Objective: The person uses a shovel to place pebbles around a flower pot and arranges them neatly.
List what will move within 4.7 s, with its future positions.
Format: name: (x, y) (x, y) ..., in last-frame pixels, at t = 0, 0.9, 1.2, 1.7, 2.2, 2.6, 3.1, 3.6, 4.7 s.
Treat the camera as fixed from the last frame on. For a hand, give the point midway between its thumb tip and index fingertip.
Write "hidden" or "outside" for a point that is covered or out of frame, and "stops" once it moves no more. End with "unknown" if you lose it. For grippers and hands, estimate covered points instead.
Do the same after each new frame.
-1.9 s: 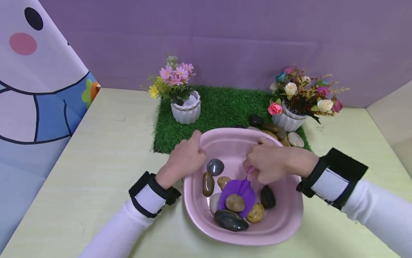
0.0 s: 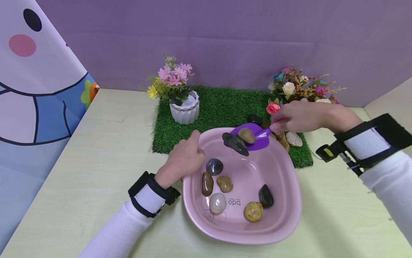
purple toy shovel: (254, 136) (257, 118) (257, 119) (256, 119) (256, 124) (257, 122) (257, 119) (258, 118) (245, 128)
long dark gray pebble: (236, 144) (236, 117) (237, 119) (206, 126) stops
round light brown pebble: (247, 135) (249, 115) (249, 116) (249, 116) (246, 123) (247, 120) (241, 120) (231, 121) (231, 121)
right hand: (267, 132) (269, 119) (270, 120) (270, 125) (268, 128) (270, 126) (269, 120) (273, 119) (264, 121)

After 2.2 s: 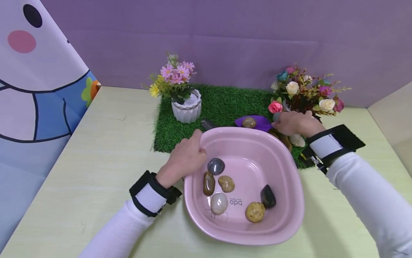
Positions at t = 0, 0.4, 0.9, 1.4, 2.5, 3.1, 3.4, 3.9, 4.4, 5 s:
purple toy shovel: (258, 123) (259, 122) (260, 119) (261, 118) (247, 128) (249, 157) (251, 160) (241, 163) (234, 175) (231, 189)
round light brown pebble: (249, 123) (250, 120) (244, 120) (233, 121) stops
irregular tan pebble: (227, 183) (227, 183) (227, 183) (227, 183) (227, 183) (227, 183) (227, 183) (227, 183) (223, 195) (223, 204)
white oval pebble: (219, 204) (219, 204) (219, 204) (219, 204) (219, 204) (219, 204) (219, 204) (219, 204) (216, 207) (215, 211)
right hand: (271, 128) (273, 126) (272, 120) (276, 119) (267, 121) (257, 140) (256, 143) (247, 147) (241, 159) (236, 172)

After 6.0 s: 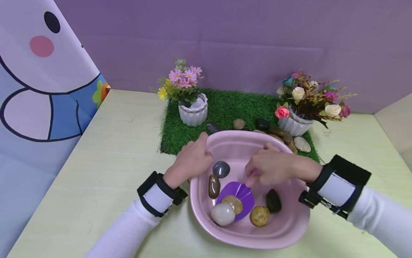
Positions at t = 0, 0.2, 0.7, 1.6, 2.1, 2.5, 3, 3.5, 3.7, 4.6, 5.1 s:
purple toy shovel: (238, 197) (239, 199) (243, 186) (252, 127) (248, 112) (248, 111) (246, 120) (253, 126) (252, 127) (255, 126) (255, 105)
irregular tan pebble: (233, 204) (238, 197) (242, 183) (254, 124) (250, 111) (249, 109) (247, 119) (242, 127) (236, 128) hidden hidden
white oval pebble: (223, 214) (227, 209) (232, 194) (241, 127) (236, 109) (236, 108) (235, 118) (230, 128) (223, 126) (224, 123) (224, 123)
right hand: (244, 183) (246, 185) (251, 171) (264, 122) (262, 113) (265, 113) (262, 121) (264, 127) (263, 128) (265, 124) (273, 105)

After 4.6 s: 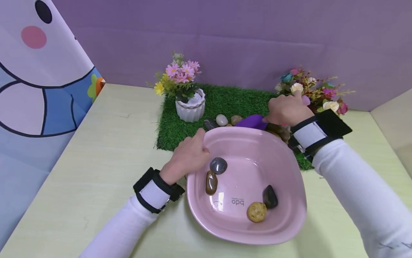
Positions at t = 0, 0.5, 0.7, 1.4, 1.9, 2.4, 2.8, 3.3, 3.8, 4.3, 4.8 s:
purple toy shovel: (253, 123) (253, 102) (250, 101) (239, 134) (237, 144) (236, 146) (231, 152) (230, 164) (248, 182) (238, 192) (242, 189)
round blue-gray pebble: (218, 166) (218, 166) (218, 166) (218, 166) (218, 166) (217, 166) (215, 168) (218, 179) (231, 208) (227, 210) (228, 202)
oblong glossy brown pebble: (211, 183) (211, 183) (211, 183) (211, 183) (211, 183) (211, 184) (212, 188) (212, 198) stops
right hand: (263, 121) (271, 102) (268, 101) (253, 122) (249, 133) (247, 137) (242, 141) (239, 151) (255, 167) (243, 175) (248, 173)

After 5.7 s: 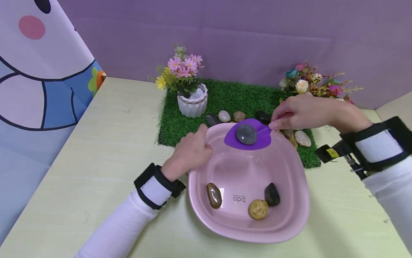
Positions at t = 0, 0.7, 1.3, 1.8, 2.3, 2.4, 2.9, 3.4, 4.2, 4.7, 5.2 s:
purple toy shovel: (252, 134) (234, 110) (227, 113) (226, 115) (224, 118) (223, 118) (223, 116) (229, 111) (249, 105) (246, 155) (265, 162)
round blue-gray pebble: (246, 134) (229, 109) (222, 111) (221, 114) (219, 118) (218, 118) (205, 122) (199, 124) stops
right hand: (264, 129) (248, 110) (241, 114) (240, 116) (239, 117) (238, 117) (237, 117) (245, 111) (268, 103) (260, 143) (274, 145)

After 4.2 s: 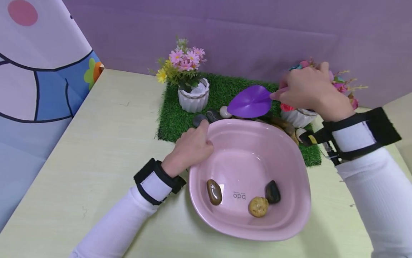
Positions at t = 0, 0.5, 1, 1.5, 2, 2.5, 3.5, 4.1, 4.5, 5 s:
purple toy shovel: (252, 102) (249, 153) (267, 160) (268, 171) (266, 188) (260, 192) (254, 172) (247, 165) (253, 175) (244, 164)
angular black pebble: (272, 192) (272, 192) (272, 192) (273, 196) (264, 213) (252, 212) (226, 184) (226, 184) (226, 184) (222, 180)
round speckled yellow pebble: (258, 206) (258, 206) (258, 206) (256, 207) (245, 208) (233, 205) stops
right hand: (273, 100) (263, 142) (277, 143) (271, 152) (267, 168) (263, 174) (261, 151) (261, 156) (266, 164) (256, 152)

